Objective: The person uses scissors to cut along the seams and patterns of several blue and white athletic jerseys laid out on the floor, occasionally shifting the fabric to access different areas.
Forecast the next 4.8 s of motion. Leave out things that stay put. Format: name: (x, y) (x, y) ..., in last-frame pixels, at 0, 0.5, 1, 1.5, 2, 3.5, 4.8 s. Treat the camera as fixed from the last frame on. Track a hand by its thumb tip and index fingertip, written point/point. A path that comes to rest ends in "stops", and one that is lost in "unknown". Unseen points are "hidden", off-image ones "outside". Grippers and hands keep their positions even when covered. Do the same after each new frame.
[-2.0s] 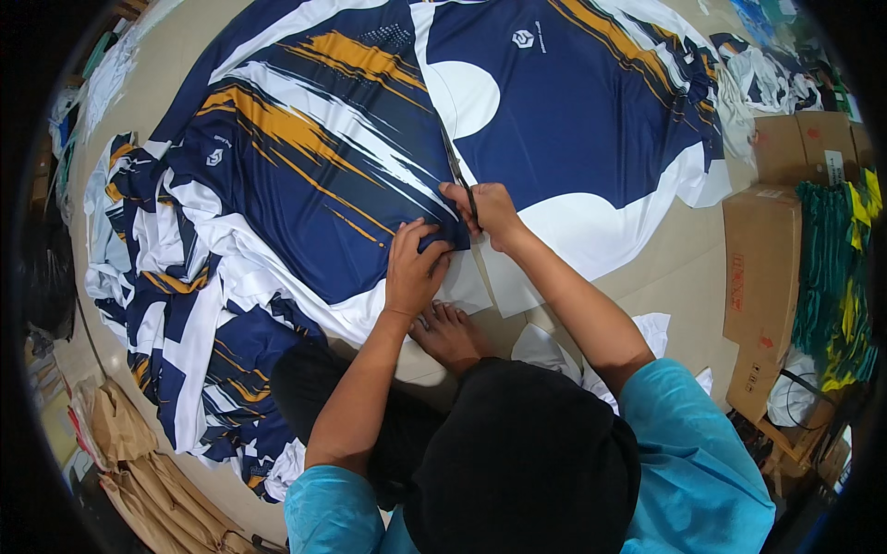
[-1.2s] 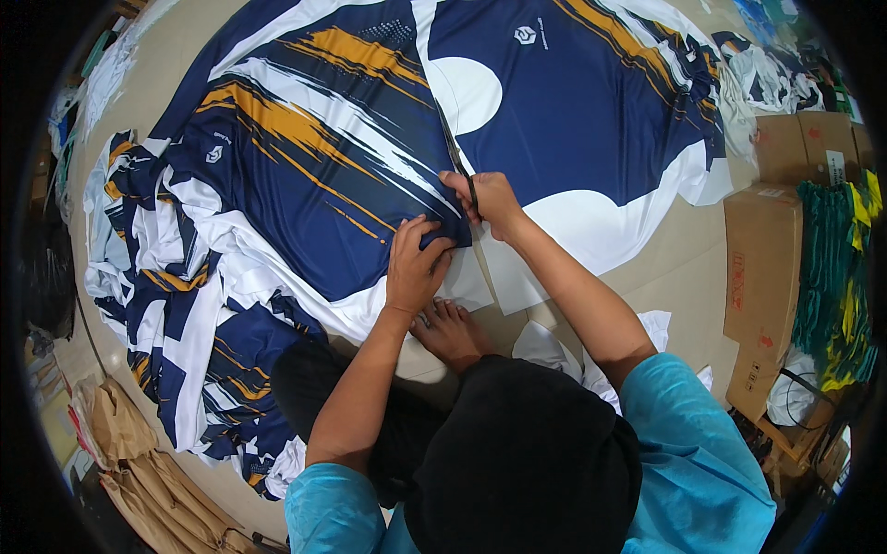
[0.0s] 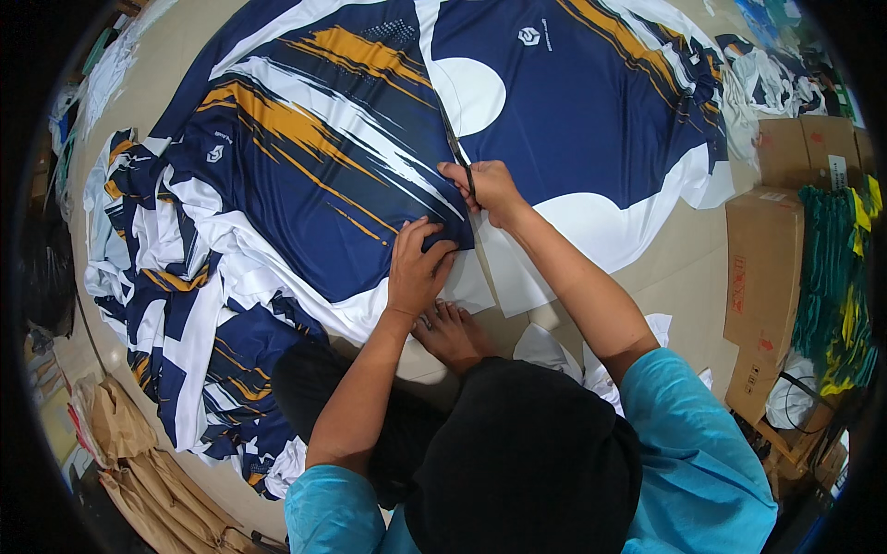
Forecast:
black scissors: (459, 155) (485, 171) (618, 219) (626, 264) (557, 271) (562, 305) (653, 184)
navy, white and orange jersey fabric sheet: (425, 122) (430, 123) (433, 140) (441, 149) (449, 150) (433, 161) (432, 172)
left hand: (451, 255)/(452, 246) (412, 229)/(408, 219) (319, 286)/(268, 228) (350, 321)/(306, 311) (388, 310)/(388, 298) (310, 263)/(258, 223) (283, 202)/(252, 181)
right hand: (440, 166)/(461, 183) (476, 193)/(498, 212) (602, 231)/(634, 217) (610, 272)/(636, 259) (544, 286)/(567, 274) (559, 318)/(581, 302) (637, 186)/(659, 181)

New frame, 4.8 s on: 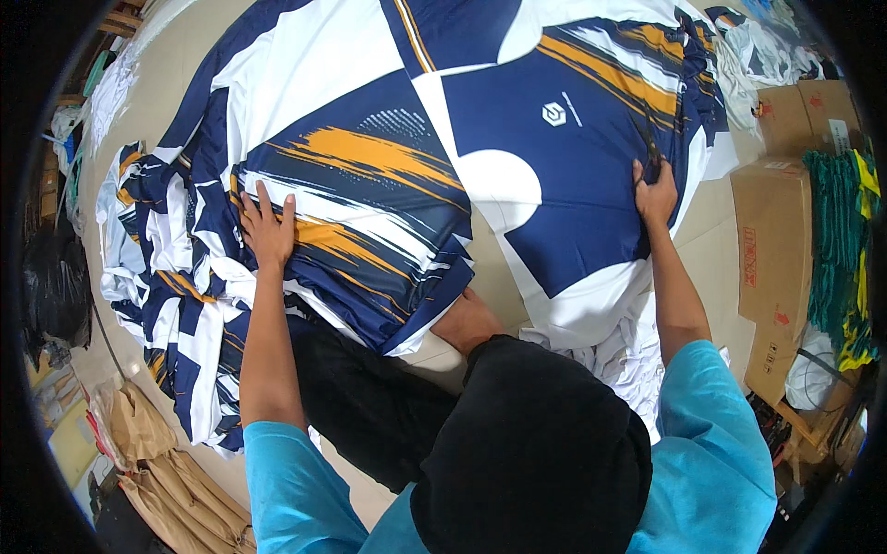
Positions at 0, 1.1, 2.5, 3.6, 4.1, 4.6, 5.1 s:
black scissors: (653, 158) (507, 269) (490, 257) (491, 259) (491, 260) (487, 246) (484, 245)
left hand: (289, 199)/(259, 181) (443, 264)/(437, 250) (438, 273)/(440, 261) stops
right hand: (636, 161)/(659, 155) (500, 297)/(517, 314) (478, 272)/(497, 290) (480, 273)/(496, 294) (480, 275)/(493, 295) (473, 260)/(488, 282) (472, 261)/(489, 282)

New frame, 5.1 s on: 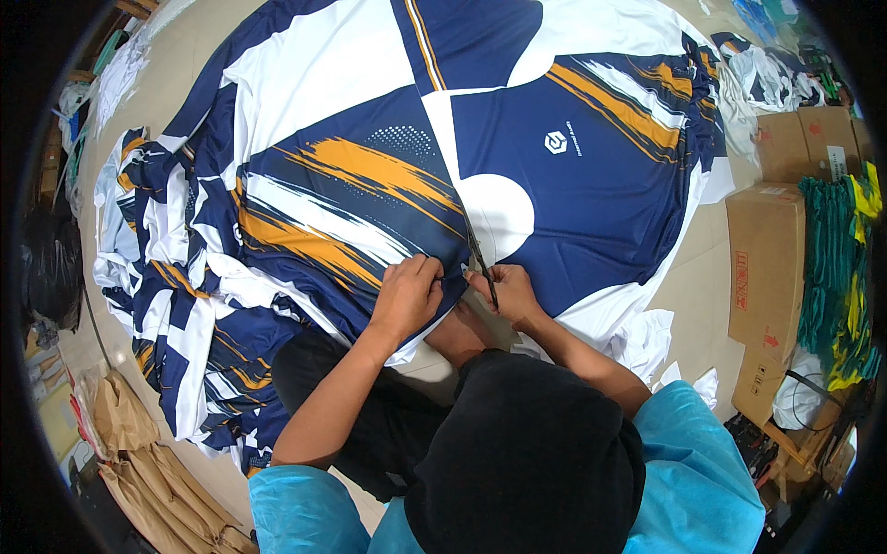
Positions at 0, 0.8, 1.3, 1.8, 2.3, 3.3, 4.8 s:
black scissors: (481, 259) (479, 250) (479, 248) (474, 235) (473, 234) (470, 224) (464, 202)
right hand: (468, 274)/(484, 296) (463, 262)/(478, 279) (463, 262)/(479, 278) (459, 247)/(474, 264) (459, 247)/(475, 264) (456, 235)/(471, 254) (449, 212)/(468, 234)

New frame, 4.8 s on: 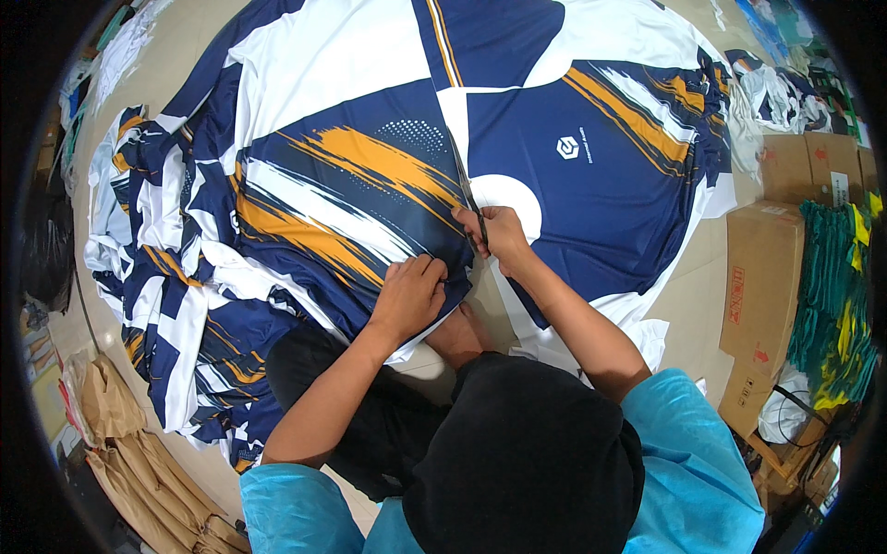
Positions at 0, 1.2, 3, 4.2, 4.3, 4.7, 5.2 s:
black scissors: (471, 201) (469, 192) (462, 172) (458, 150) (458, 150) (457, 143) hidden
right hand: (455, 211)/(472, 234) (452, 203)/(470, 223) (445, 183)/(465, 202) (440, 165)/(460, 180) (440, 165)/(460, 180) (439, 155)/(459, 170) unknown

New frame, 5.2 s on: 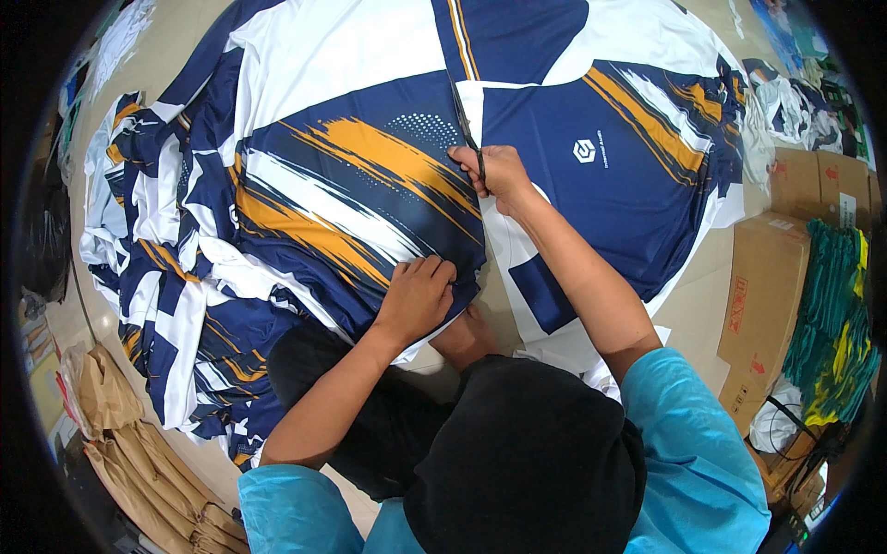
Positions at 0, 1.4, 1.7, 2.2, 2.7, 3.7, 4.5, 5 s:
black scissors: hidden (470, 129) (468, 125) (469, 126) (520, 157) (694, 306) (558, 25) hidden
navy, white and orange jersey fabric sheet: (438, 159) (438, 161) (438, 160) (439, 160) (414, 131) (455, 187) (445, 195) (447, 198)
left hand: (448, 290)/(450, 277) (448, 290)/(451, 277) (447, 290)/(451, 277) (447, 291)/(450, 277) (308, 214)/(307, 206) (415, 364)/(414, 366) (311, 279)/(315, 271) (218, 127)/(225, 101)

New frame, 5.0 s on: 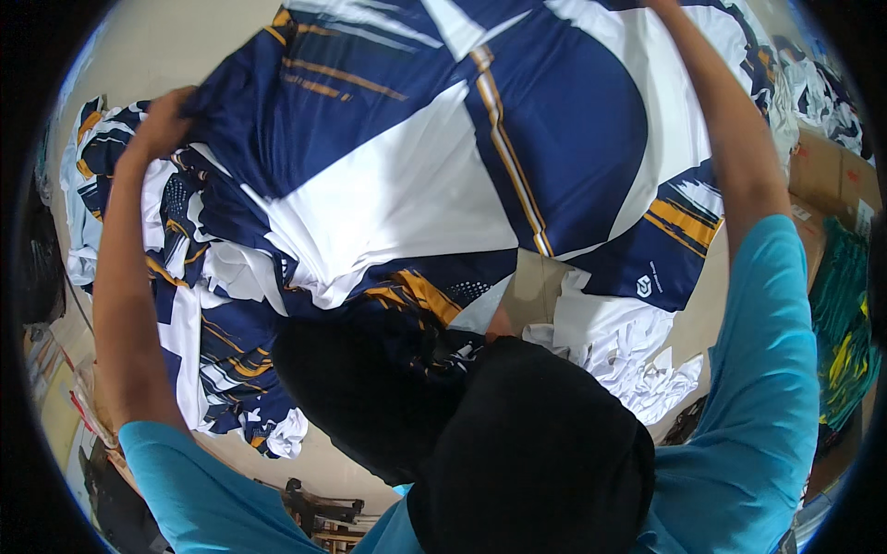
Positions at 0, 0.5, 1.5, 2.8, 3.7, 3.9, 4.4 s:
black scissors: hidden hidden (644, 237) (599, 185) outside (597, 36) (586, 156)
navy, white and orange jersey fabric sheet: (450, 166) (458, 116) (458, 128) (479, 110) (439, 105) (446, 106) (437, 116)
left hand: (186, 113)/(191, 83) (156, 51)/(128, 48) (267, 331)/(267, 327) (337, 128)/(296, 98) (245, 61)/(214, 60) (337, 98)/(296, 64) (406, 190)/(373, 144)

